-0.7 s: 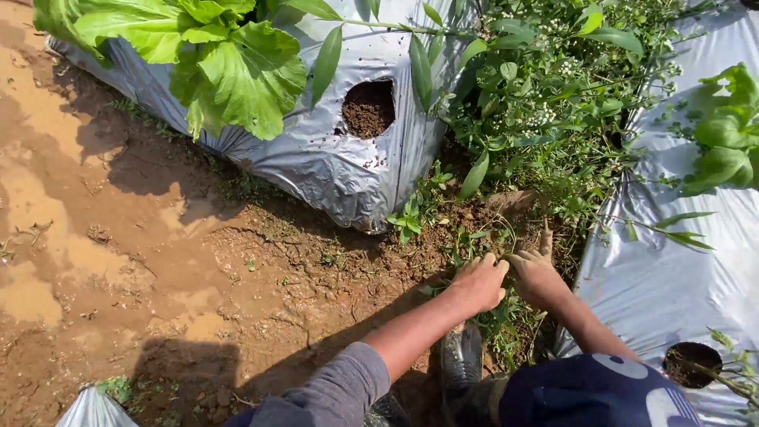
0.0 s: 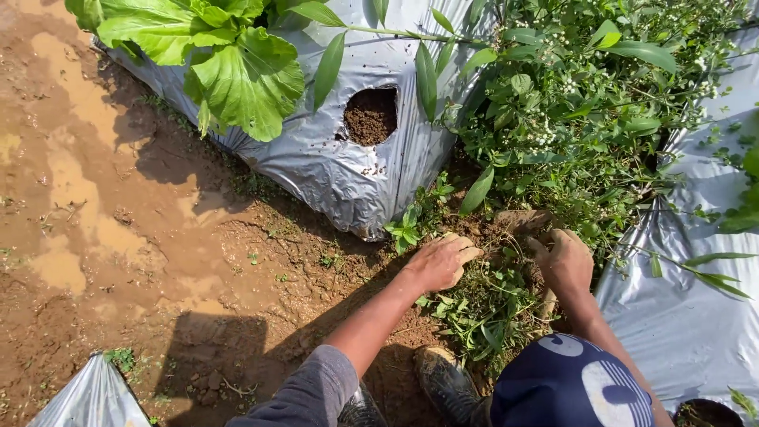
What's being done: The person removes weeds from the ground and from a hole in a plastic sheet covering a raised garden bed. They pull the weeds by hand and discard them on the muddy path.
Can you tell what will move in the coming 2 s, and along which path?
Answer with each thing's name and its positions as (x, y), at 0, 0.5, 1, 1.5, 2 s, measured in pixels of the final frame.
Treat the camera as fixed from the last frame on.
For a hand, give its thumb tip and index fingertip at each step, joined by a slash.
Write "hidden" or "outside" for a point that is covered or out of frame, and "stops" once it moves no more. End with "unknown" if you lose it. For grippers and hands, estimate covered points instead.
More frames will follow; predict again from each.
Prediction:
wooden-handled weeding tool: (553, 275) (574, 298) stops
bunch of pulled green weeds: (486, 308) (516, 323) (558, 317) stops
left hand: (457, 269)/(449, 272) (498, 314)/(489, 310) (499, 268)/(488, 262) (493, 260)/(490, 255) (471, 236)/(472, 239)
right hand: (529, 245)/(542, 245) (478, 198)/(476, 184) (471, 197)/(463, 179) (476, 194)/(460, 177) (488, 199)/(471, 189)

